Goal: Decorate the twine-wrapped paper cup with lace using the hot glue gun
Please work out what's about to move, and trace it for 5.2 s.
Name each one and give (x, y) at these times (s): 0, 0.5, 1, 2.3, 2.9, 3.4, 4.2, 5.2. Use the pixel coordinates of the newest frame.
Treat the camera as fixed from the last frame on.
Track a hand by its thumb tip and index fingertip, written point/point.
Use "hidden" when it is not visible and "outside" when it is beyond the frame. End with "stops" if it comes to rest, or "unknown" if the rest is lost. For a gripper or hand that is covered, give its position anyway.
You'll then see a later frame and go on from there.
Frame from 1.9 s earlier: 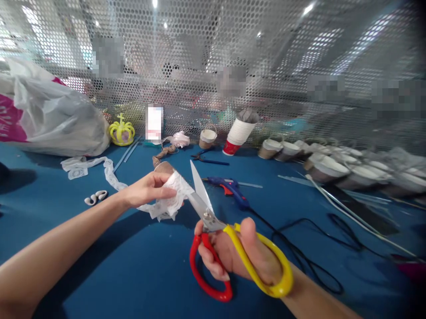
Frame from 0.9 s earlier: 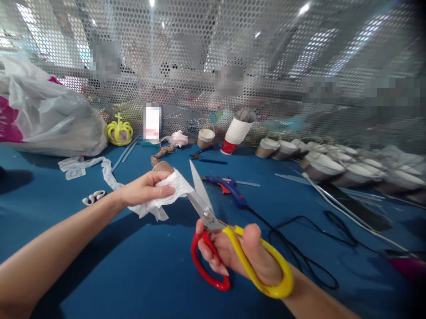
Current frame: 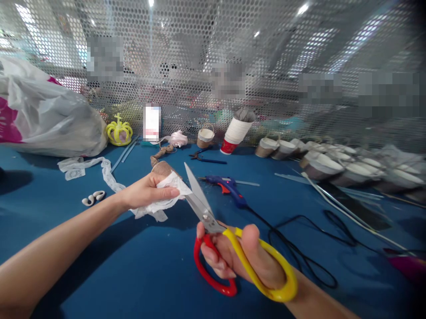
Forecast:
red and yellow scissors: (216, 229) (218, 230) (215, 228) (224, 256) stops
short white lace strip: (168, 198) (169, 201) (174, 201) (173, 209) (175, 211) (175, 217) (178, 210) (174, 245)
long white lace ribbon: (106, 169) (105, 170) (105, 170) (100, 175) (103, 176) (103, 176) (106, 175) (99, 177)
twine-wrapped paper cup: (162, 169) (162, 169) (162, 169) (162, 169) (162, 169) (162, 169) (162, 169) (177, 168)
left hand: (180, 193)/(168, 201) (181, 195)/(169, 203) (184, 207)/(166, 211) (179, 197)/(172, 194) (173, 187)/(165, 190) (189, 202)/(185, 205) (113, 139)/(110, 144) (170, 173)/(174, 174)
right hand: (251, 221)/(200, 239) (237, 221)/(206, 244) (239, 223)/(201, 239) (186, 197)/(196, 204) (200, 196)/(206, 208) (195, 200)/(196, 211) (197, 195)/(208, 193) (191, 247)/(185, 245)

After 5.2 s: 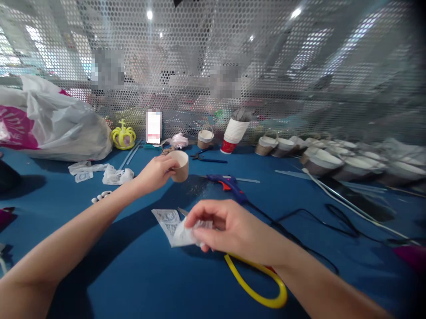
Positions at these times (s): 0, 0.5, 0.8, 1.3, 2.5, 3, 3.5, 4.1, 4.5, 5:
short white lace strip: (178, 230) (179, 238) (183, 211) (136, 204) (169, 216) (170, 213) (173, 211) (171, 214) (172, 215) (180, 218)
twine-wrapped paper cup: (179, 167) (191, 163) (188, 163) stops
left hand: (172, 172)/(176, 172) (190, 167)/(195, 158) (192, 197)/(189, 214) (165, 184)/(155, 193) (147, 204)/(145, 205) (144, 200)/(145, 204) (144, 195)/(143, 200) (139, 203)/(139, 207) (137, 205)/(138, 209) (152, 206)/(149, 204)
right hand: (193, 231)/(188, 230) (195, 233)/(185, 230) (204, 193)/(199, 190) (197, 227)/(200, 218) (196, 214)/(194, 218) (199, 210)/(199, 215) (202, 212)/(203, 218) (208, 224)/(206, 230) (208, 231)/(206, 237) (212, 223)/(207, 227)

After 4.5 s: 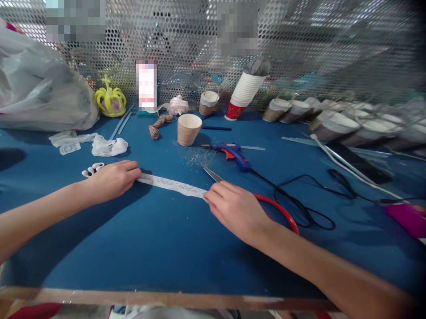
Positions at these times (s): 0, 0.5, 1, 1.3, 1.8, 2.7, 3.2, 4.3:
short white lace strip: (173, 185) (182, 188) (177, 186) (175, 185) (173, 180) (172, 168) (166, 164) (168, 170)
left hand: (134, 177)/(136, 180) (150, 177)/(148, 175) (164, 215)/(174, 183) (156, 168)/(157, 166) (145, 164)/(139, 165) (158, 144)/(158, 145) (158, 132)/(160, 121) (169, 163)/(168, 148)
right hand: (211, 198)/(208, 204) (216, 191)/(210, 195) (182, 231)/(182, 189) (197, 187)/(193, 182) (202, 188)/(206, 195) (182, 183)/(183, 183) (172, 182)/(174, 181) (167, 215)/(168, 179)

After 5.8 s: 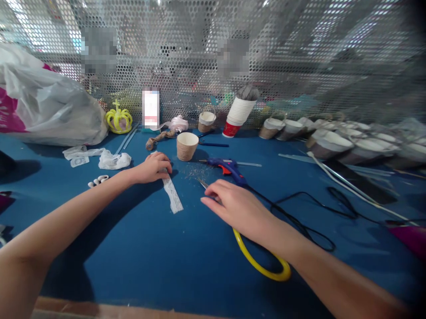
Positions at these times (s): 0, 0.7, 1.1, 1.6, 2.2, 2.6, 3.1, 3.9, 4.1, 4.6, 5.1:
red and yellow scissors: (238, 234) (238, 234) (238, 234) (238, 234) (237, 216) (226, 197) (207, 202) (208, 205) (208, 205) (209, 206) (206, 212)
short white lace strip: (169, 187) (165, 178) (165, 175) (164, 173) (164, 171) (162, 168) (161, 162) (163, 163) (162, 162) (163, 163) (163, 168)
left hand: (168, 174)/(170, 174) (171, 211)/(172, 210) (171, 200)/(173, 203) (173, 183)/(177, 197) (171, 182)/(171, 186) (167, 174)/(169, 177) (161, 162)/(165, 164) (163, 161)/(167, 164) (163, 162)/(167, 164) (163, 163)/(167, 165) (170, 171)/(170, 174)
right hand: (205, 197)/(207, 198) (196, 213)/(197, 214) (179, 188)/(181, 204) (174, 189)/(176, 197) (256, 234)/(240, 207) (224, 206)/(215, 202) (247, 193)/(198, 208) (223, 190)/(199, 214) (226, 192)/(200, 216) (222, 191)/(199, 217) (221, 197)/(193, 223)

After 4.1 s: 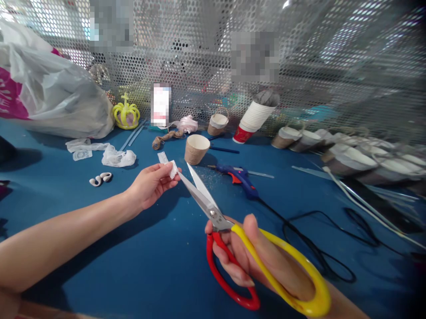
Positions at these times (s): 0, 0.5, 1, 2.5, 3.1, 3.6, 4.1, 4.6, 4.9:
red and yellow scissors: (224, 224) (224, 225) (220, 233) (220, 243) (222, 245) (221, 244) (224, 245) (223, 243) (227, 248)
short white lace strip: (170, 166) (171, 167) (170, 172) (173, 180) stops
left hand: (171, 165)/(175, 168) (171, 166)/(176, 169) (177, 176)/(178, 179) (185, 191)/(189, 193) (190, 193)/(188, 196) (194, 194)/(186, 198) (194, 196)/(191, 193) (193, 197)/(190, 191) (194, 195)/(191, 189)
right hand: (245, 210)/(209, 230) (240, 208)/(208, 232) (238, 215)/(201, 239) (231, 218)/(204, 248) (228, 221)/(206, 254) (232, 221)/(207, 254) (241, 219)/(210, 256) (238, 218)/(212, 255) (245, 222)/(215, 258)

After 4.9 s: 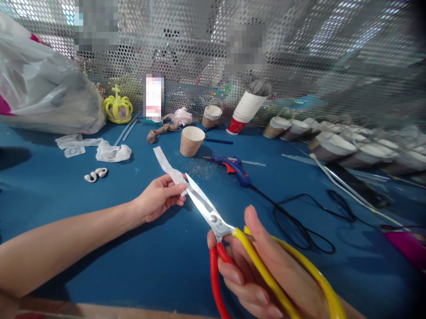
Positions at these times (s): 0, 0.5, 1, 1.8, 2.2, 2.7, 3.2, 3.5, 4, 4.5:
red and yellow scissors: (224, 230) (220, 226) (217, 225) (216, 226) (217, 226) (215, 222) (218, 223) (215, 219) stops
left hand: (191, 184)/(188, 179) (192, 188)/(189, 184) (193, 187)/(188, 186) (189, 181)/(188, 182) (189, 183)/(188, 180) (192, 186)/(191, 181) (191, 185)/(189, 177) (192, 187)/(191, 182) (193, 189)/(192, 181) (179, 168)/(187, 181)
right hand: (240, 207)/(213, 241) (235, 204)/(208, 236) (233, 203)/(204, 237) (236, 203)/(203, 238) (228, 203)/(206, 237) (232, 198)/(203, 235) (232, 200)/(207, 234) (227, 197)/(203, 231) (222, 199)/(203, 230) (220, 201)/(204, 233)

